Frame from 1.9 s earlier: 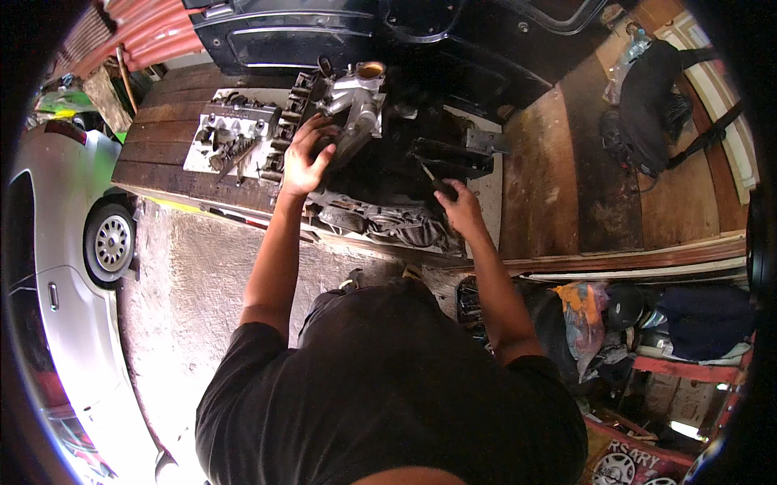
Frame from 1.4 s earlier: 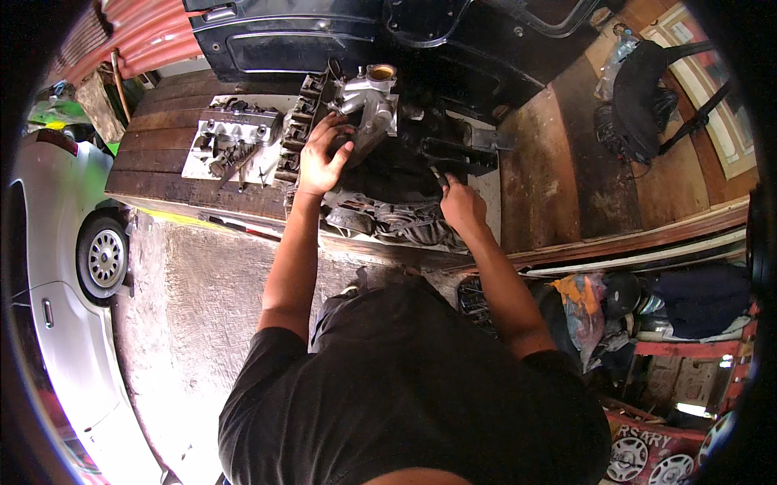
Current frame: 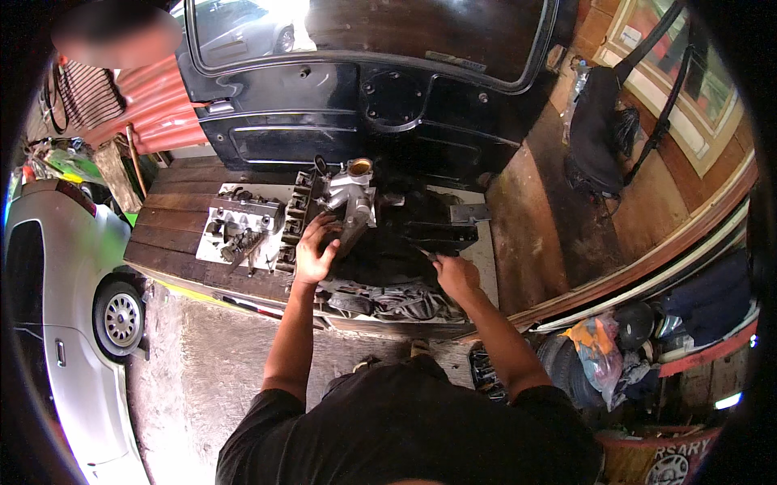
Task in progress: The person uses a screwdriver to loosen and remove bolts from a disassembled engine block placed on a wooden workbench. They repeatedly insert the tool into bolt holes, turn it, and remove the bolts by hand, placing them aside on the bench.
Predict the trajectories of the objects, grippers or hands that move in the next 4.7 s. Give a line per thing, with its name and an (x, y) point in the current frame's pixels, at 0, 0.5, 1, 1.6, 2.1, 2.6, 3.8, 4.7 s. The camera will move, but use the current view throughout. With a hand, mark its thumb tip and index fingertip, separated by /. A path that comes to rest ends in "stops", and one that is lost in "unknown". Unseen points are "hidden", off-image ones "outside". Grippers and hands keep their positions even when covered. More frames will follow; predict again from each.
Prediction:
dark-handled screwdriver: (432, 257) (435, 271) (433, 260) (434, 259) (442, 280) (444, 280) (434, 264) (425, 255)
right hand: (435, 266)/(438, 257) (440, 277)/(439, 268) (439, 270)/(437, 255) (442, 265)/(440, 256) (447, 281)/(446, 272) (448, 284)/(448, 276) (439, 278)/(438, 264) (433, 268)/(427, 250)

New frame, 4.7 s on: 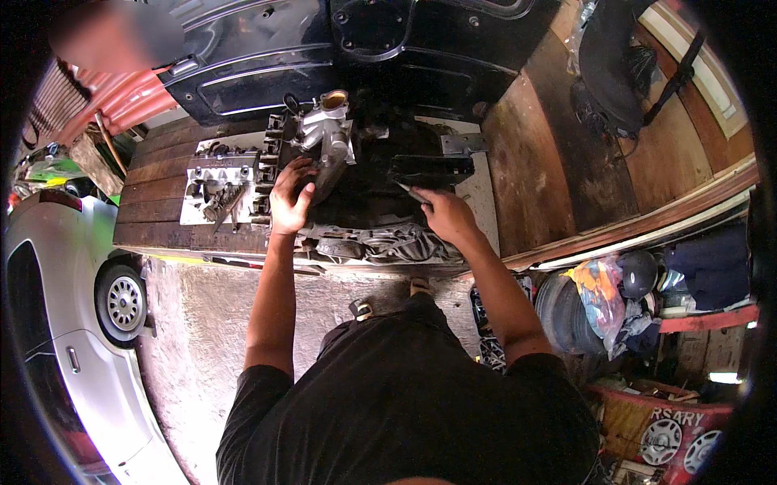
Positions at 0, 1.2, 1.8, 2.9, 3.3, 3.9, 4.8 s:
dark-handled screwdriver: (415, 194) (413, 198) (440, 196) (442, 191) (438, 197) (431, 199) (448, 198)
right hand: (425, 208)/(418, 187) (424, 209)/(422, 193) (442, 187)/(447, 191) (446, 190)/(451, 191) (440, 195)/(445, 195) (430, 198)/(434, 196) (442, 196)/(451, 194)

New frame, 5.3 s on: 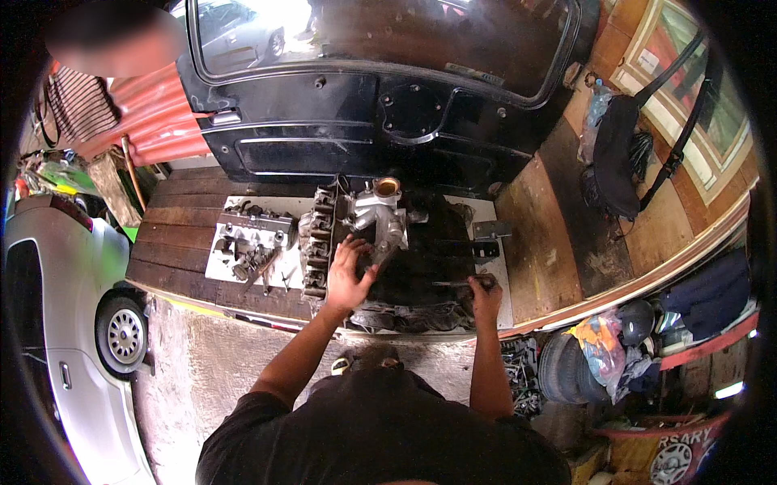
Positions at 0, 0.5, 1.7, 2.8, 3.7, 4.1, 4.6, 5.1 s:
dark-handled screwdriver: (470, 283) (456, 279) (462, 276) (461, 279) (458, 279) (452, 265) (445, 275) (429, 289)
right hand: (471, 279)/(475, 278) (467, 271)/(470, 274) (465, 273)/(468, 272) (460, 276)/(464, 275) (455, 280)/(460, 275) (451, 267)/(451, 261) (443, 279)/(443, 269) (427, 294)/(428, 286)

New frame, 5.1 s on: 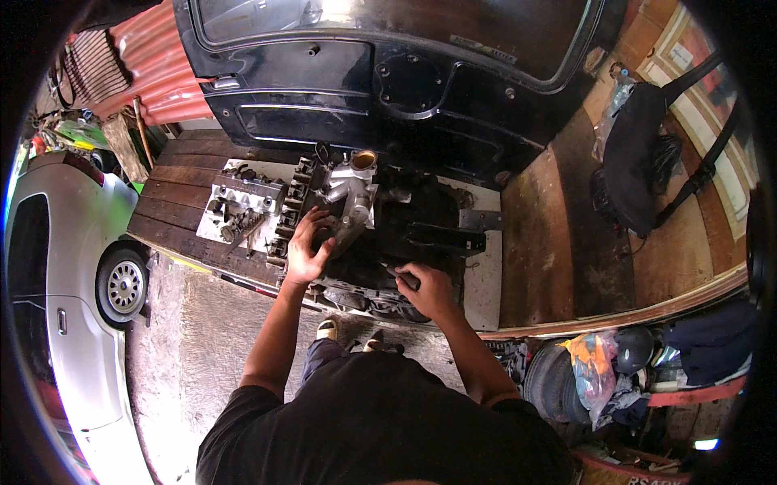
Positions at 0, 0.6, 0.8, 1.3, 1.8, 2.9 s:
dark-handled screwdriver: (401, 275) (417, 267) (418, 237) (411, 247) (437, 218) (428, 239)
left hand: (332, 240)/(329, 223) (332, 238)/(329, 221) (331, 238)/(329, 222) (332, 238)/(329, 223) (320, 214)/(316, 194) (307, 213)/(313, 196)
right hand: (398, 280)/(400, 272) (413, 272)/(416, 259) (415, 242)/(419, 230) (408, 250)/(412, 242) (431, 213)/(437, 215) (423, 237)/(427, 234)

